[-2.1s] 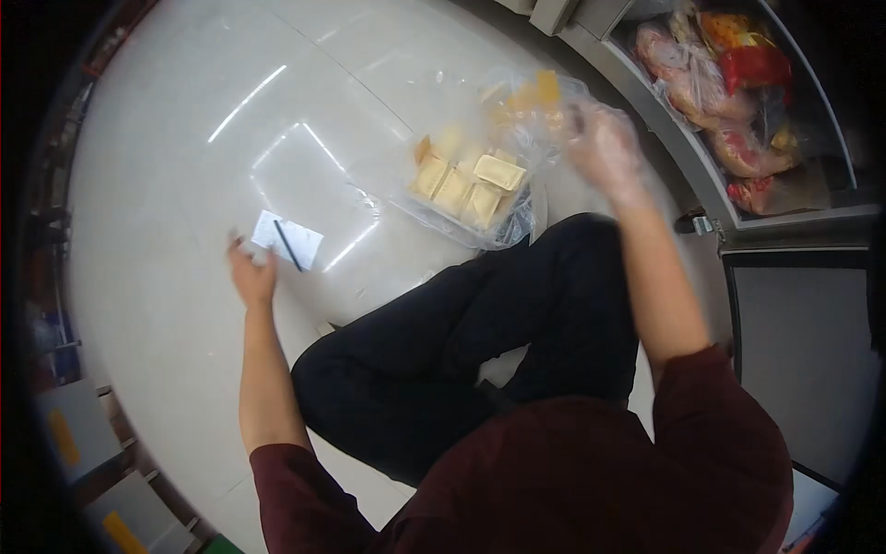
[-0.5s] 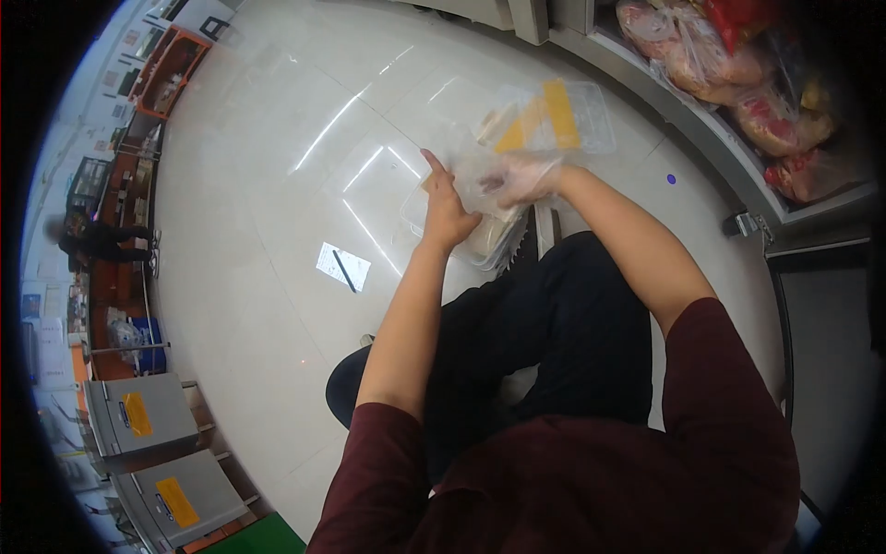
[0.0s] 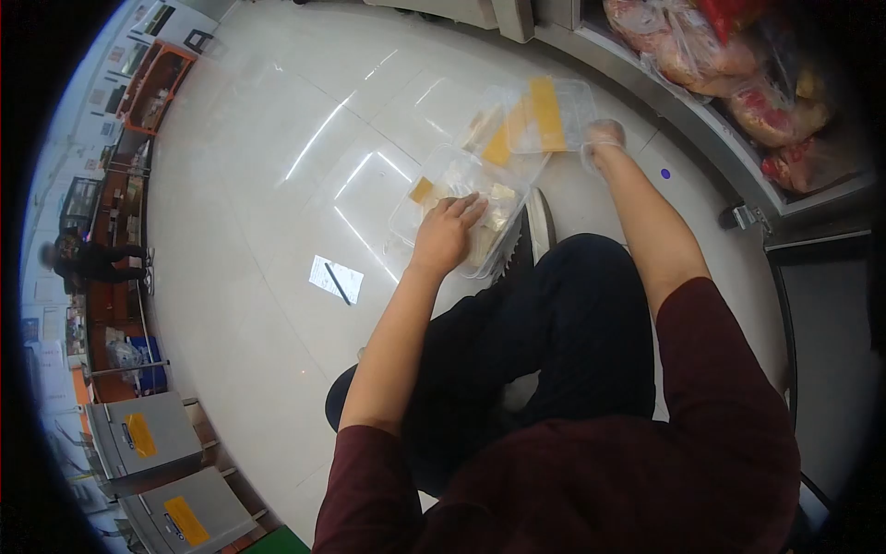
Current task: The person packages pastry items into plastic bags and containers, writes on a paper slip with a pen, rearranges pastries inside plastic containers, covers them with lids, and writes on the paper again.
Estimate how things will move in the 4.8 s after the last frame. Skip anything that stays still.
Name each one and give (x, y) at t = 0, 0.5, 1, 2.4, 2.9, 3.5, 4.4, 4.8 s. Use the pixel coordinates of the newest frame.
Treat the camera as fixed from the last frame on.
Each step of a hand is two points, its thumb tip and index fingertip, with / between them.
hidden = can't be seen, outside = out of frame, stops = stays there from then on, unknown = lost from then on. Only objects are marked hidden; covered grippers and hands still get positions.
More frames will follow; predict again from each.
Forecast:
clear plastic lid with yellow tape: (548, 115) (455, 211) (438, 108) (455, 206) (451, 208) (448, 211) (447, 219) (451, 191)
clear plastic container of rectangular pastries: (478, 222) (478, 222) (478, 222) (478, 222) (478, 222) (455, 225) (458, 232) (463, 204)
clear plastic liner bag: (467, 194) (450, 217) (452, 208) hidden hidden hidden hidden hidden
left hand: (468, 233)/(479, 204) (476, 241)/(465, 225) (454, 264)/(446, 239) (430, 245)/(424, 248) (430, 238)/(388, 216) (390, 231)/(398, 238) (371, 218)/(403, 211) (426, 216)/(438, 219)
right hand: (587, 124)/(589, 128) (499, 159)/(500, 159) (488, 78)/(494, 72) (466, 152)/(476, 151) (461, 168)/(443, 149) (453, 165)/(440, 155) (431, 142)/(443, 148) (453, 114)/(470, 124)

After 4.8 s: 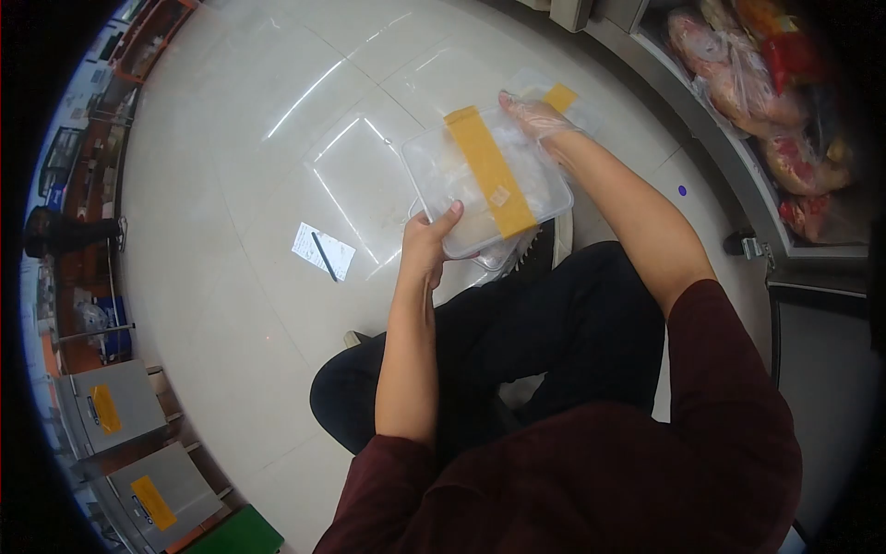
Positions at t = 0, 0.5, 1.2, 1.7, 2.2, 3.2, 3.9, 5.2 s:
clear plastic lid with yellow tape: (490, 175) (460, 158) (483, 182) (483, 182) hidden hidden hidden hidden
clear plastic container of rectangular pastries: (486, 188) (446, 170) (475, 215) (475, 215) (475, 215) (475, 215) (475, 215) hidden
clear plastic container of flat pastries: (552, 105) (552, 105) (542, 124) (556, 95) (448, 178) (432, 204) (397, 233) (437, 202)
clear plastic lid with yellow tape: (554, 101) (554, 101) (542, 119) (557, 88) (452, 160) (449, 187) (442, 203) (456, 175)
left hand: (456, 198)/(460, 202) (445, 203)/(435, 191) (461, 222)/(441, 247) (431, 196)/(426, 218) (402, 195)/(384, 188) (330, 207)/(395, 197) (333, 219)/(384, 173) (393, 195)/(400, 176)
right hand: (494, 90)/(504, 103) (476, 119)/(492, 139) (579, 108)/(600, 107) (618, 57)/(623, 74) (531, 131)/(546, 133) (436, 92)/(448, 88) (374, 182)/(376, 160) (437, 90)/(461, 86)

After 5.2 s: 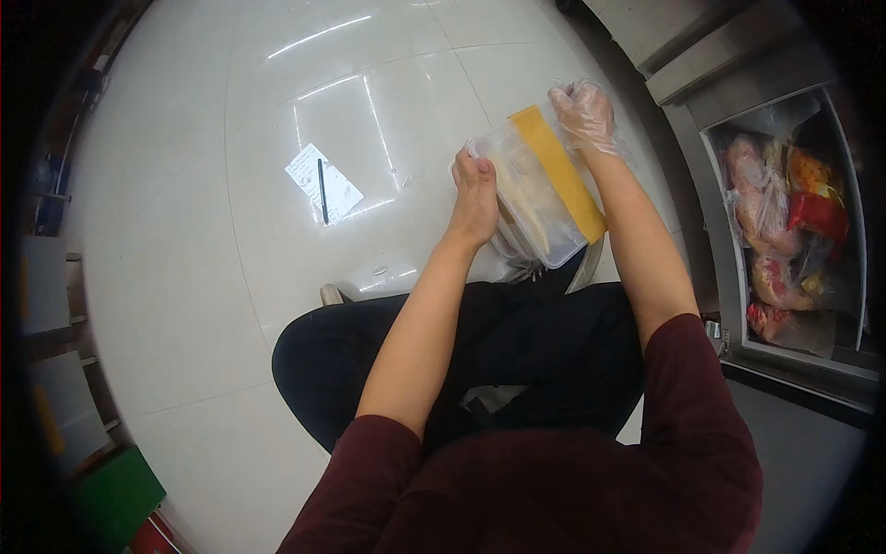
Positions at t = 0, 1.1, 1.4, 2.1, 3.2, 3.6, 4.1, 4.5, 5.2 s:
clear plastic container of flat pastries: (536, 190) (535, 191) (530, 184) (538, 188) (549, 193) (552, 190) (553, 193) (555, 187) (546, 197)
clear plastic lid with yellow tape: (555, 175) (549, 170) (547, 163) (555, 172) (563, 184) (566, 182) (568, 182) (573, 177) (684, 184)
left hand: (485, 160)/(477, 145) (482, 159)/(470, 151) (478, 155)/(465, 151) (488, 158)/(468, 141) (492, 163)/(478, 142) (518, 171)/(486, 133) (509, 166)/(467, 128) (499, 156)/(467, 129) (481, 147)/(486, 132)
right hand: (552, 89)/(568, 98) (548, 82)/(563, 94) (539, 67)/(562, 83) (574, 116)/(590, 103) (630, 241)/(634, 144) (626, 248)/(631, 169) (615, 256)/(631, 166) (649, 224)/(641, 195) (712, 233)/(720, 231)

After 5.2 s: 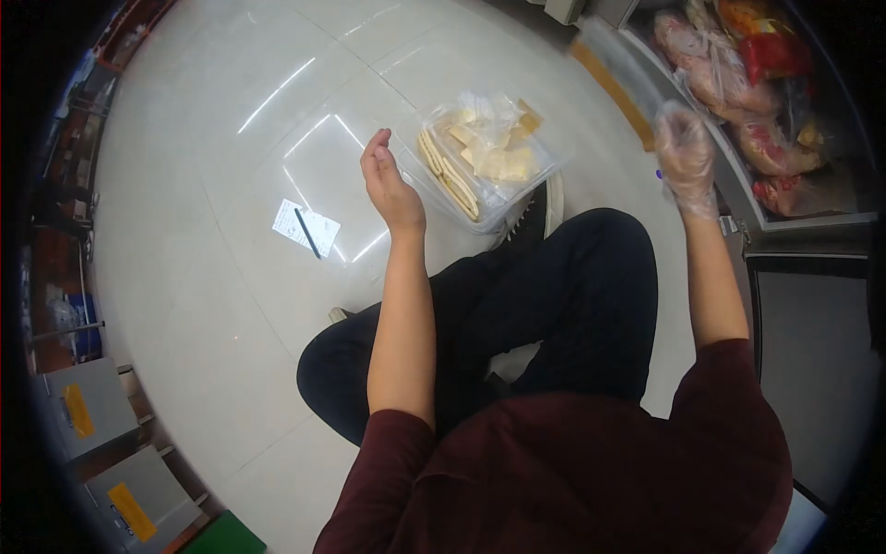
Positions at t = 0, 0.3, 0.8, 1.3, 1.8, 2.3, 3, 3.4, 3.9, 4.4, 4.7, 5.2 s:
clear plastic lid with yellow tape: (619, 86) (625, 176) (618, 180) stops
clear plastic liner bag: (490, 125) (490, 125) (482, 122) (475, 115) (485, 105) (495, 111) (458, 99) (417, 104) stops
broken flat pale pastry: hidden hidden hidden hidden (476, 114) (476, 114) (476, 114) (479, 113) (475, 108) (475, 108) (475, 118) (494, 93)
left hand: (379, 148)/(386, 132) (374, 150)/(387, 137) (371, 169)/(372, 166) (384, 148)/(377, 140) (366, 149)/(363, 137) stops
right hand: (658, 119)/(666, 113) (613, 197)/(617, 187) (467, 143)/(486, 123) (482, 118)/(488, 96) (510, 49)/(510, 31) (526, 102)/(523, 96) (485, 117)/(473, 105) (500, 131)/(490, 104) (483, 128)/(476, 97) (478, 130)/(474, 103) (486, 126)/(480, 97) (476, 80)/(467, 77)

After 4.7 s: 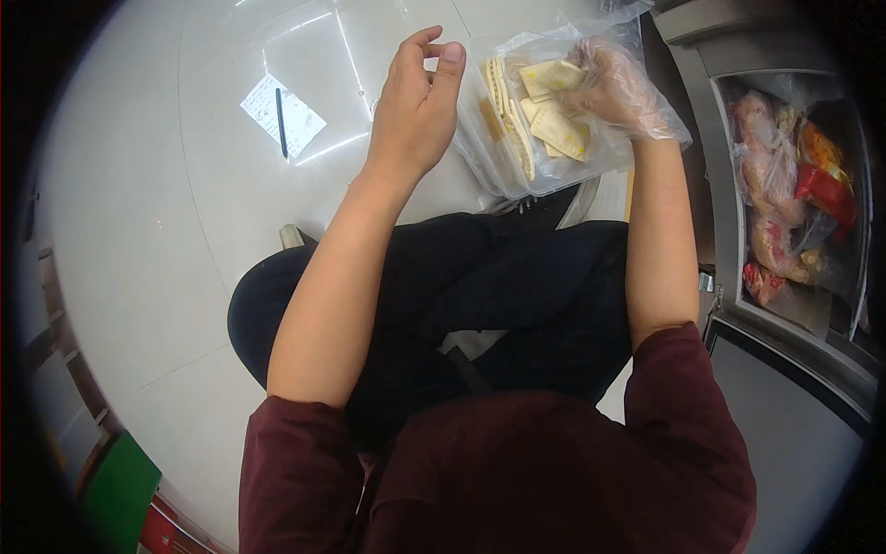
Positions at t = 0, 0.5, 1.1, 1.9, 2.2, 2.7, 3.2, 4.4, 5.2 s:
broken flat pale pastry: (554, 76) (605, 69) (651, 68) (576, 67) (589, 71) (609, 104) (584, 70) (585, 73) (594, 75)
right hand: (571, 93)/(579, 61) (618, 51)/(590, 37) (712, 48)/(599, 23) (569, 82)/(578, 59) (579, 83)/(588, 61) (623, 134)/(604, 99) (561, 90)/(565, 73) (575, 89)/(573, 77) (589, 94)/(592, 100)

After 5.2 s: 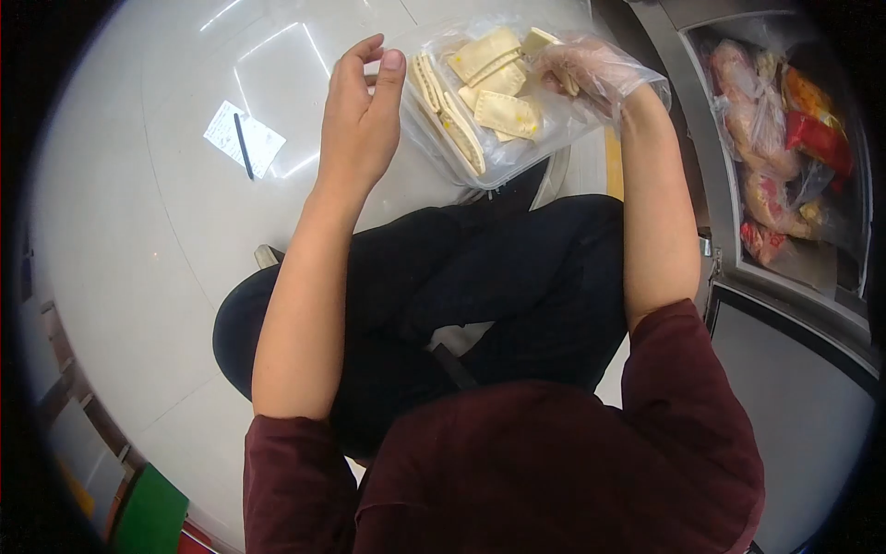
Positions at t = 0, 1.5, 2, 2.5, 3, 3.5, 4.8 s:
broken flat pale pastry: (541, 43) (532, 34) (517, 41) stops
left hand: (399, 53)/(379, 39) (487, 75)/(535, 36) (488, 76)/(522, 36) (436, 117)/(458, 59) (367, 84)/(363, 30) (407, 96)/(391, 52) (435, 105)/(399, 43)
right hand: (535, 64)/(542, 70) (558, 67)/(545, 58) (550, 42)/outside (547, 101)/(528, 76) (570, 102)/(542, 87) (485, 121)/(496, 110) (463, 100)/(468, 92)

